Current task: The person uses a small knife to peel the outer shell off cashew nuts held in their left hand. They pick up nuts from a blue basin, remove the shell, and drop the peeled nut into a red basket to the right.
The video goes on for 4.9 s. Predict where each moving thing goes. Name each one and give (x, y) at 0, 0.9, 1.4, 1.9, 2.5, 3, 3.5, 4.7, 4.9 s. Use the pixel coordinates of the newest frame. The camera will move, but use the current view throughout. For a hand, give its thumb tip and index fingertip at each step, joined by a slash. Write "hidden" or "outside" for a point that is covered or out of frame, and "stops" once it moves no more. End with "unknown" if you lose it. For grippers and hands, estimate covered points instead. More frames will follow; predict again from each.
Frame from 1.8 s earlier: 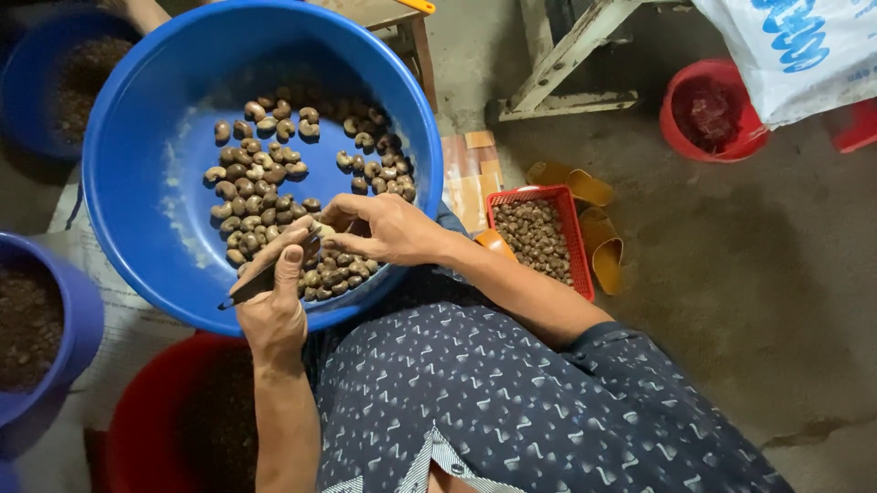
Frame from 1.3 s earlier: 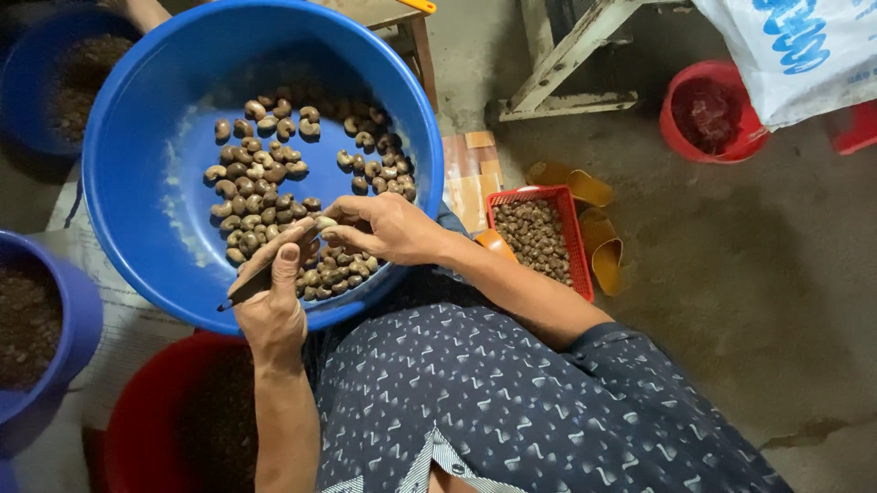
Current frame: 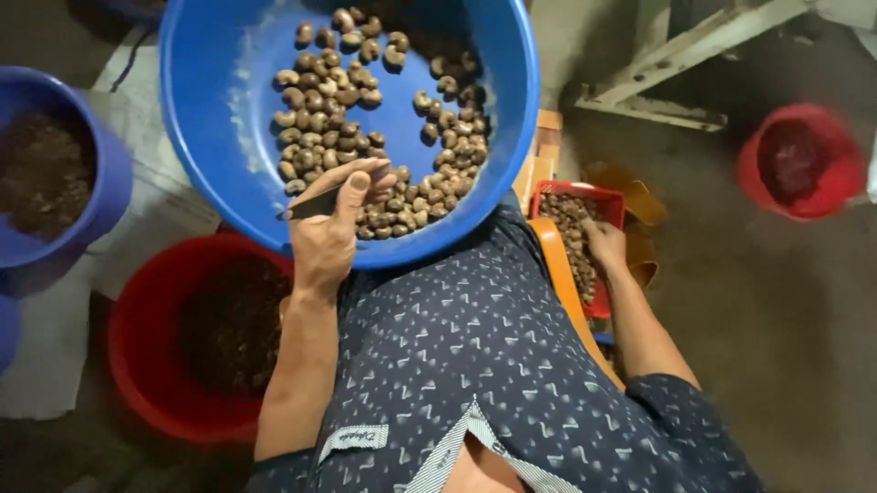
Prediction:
small dark knife: (323, 201) (240, 214) (254, 206) (260, 209) (315, 217) (324, 223) (318, 219) (316, 215) (307, 212)
left hand: (363, 172)/(377, 161) (272, 173)/(275, 156) (278, 170)/(279, 150) (280, 162)/(292, 146) (353, 192)/(366, 169) (365, 196)/(375, 173) (357, 188)/(368, 168) (370, 194)/(373, 175) (352, 185)/(359, 166)
right hand: (579, 221)/(586, 227) (335, 85)/(327, 59) (339, 90)/(335, 86) (347, 159)/(344, 147) (389, 176)/(376, 156) (389, 177)/(375, 169) (392, 183)/(375, 168) (378, 188)/(370, 149) (376, 188)/(371, 153)

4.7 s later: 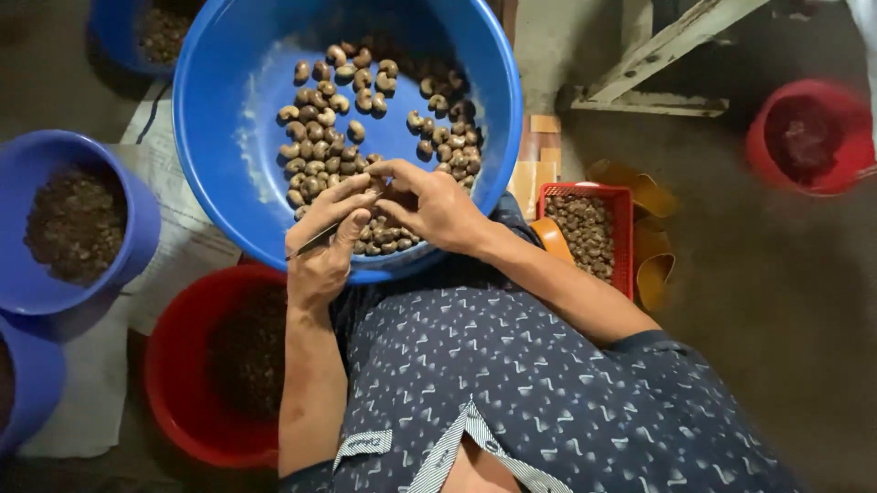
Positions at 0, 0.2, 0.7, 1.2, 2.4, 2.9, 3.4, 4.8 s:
small dark knife: (323, 234) (315, 233) (314, 230) (309, 235) (304, 239) (308, 229) (315, 234) (306, 240)
left hand: (370, 209)/(372, 192) (353, 203)/(359, 185) (353, 207)/(357, 190) (351, 211)/(356, 196) (341, 209)/(348, 192) (346, 204)/(349, 190) (358, 210)/(363, 192) (346, 215)/(354, 201)
right hand: (380, 204)/(368, 168) (378, 204)/(369, 172) (377, 209)/(371, 176) (380, 208)/(372, 168) (377, 206)/(369, 183) (377, 206)/(366, 181) (384, 199)/(369, 187) (382, 207)/(373, 174)

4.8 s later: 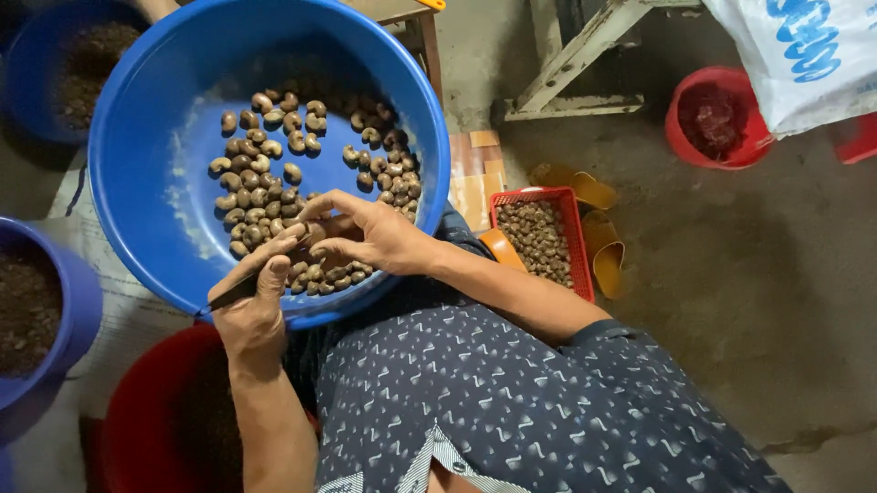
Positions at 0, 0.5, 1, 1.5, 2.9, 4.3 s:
small dark knife: (243, 289) (245, 290) (247, 289) (247, 289) (226, 304) (214, 295)
left hand: (282, 258)/(289, 242) (286, 257)/(290, 241) (291, 253)/(293, 239) (287, 254)/(291, 240) (260, 262)/(268, 250) (235, 251)/(245, 234)
right hand: (317, 244)/(304, 213) (316, 246)/(313, 216) (312, 249)/(315, 219) (311, 247)/(312, 221) (519, 195)/(531, 199) (331, 249)/(319, 243)

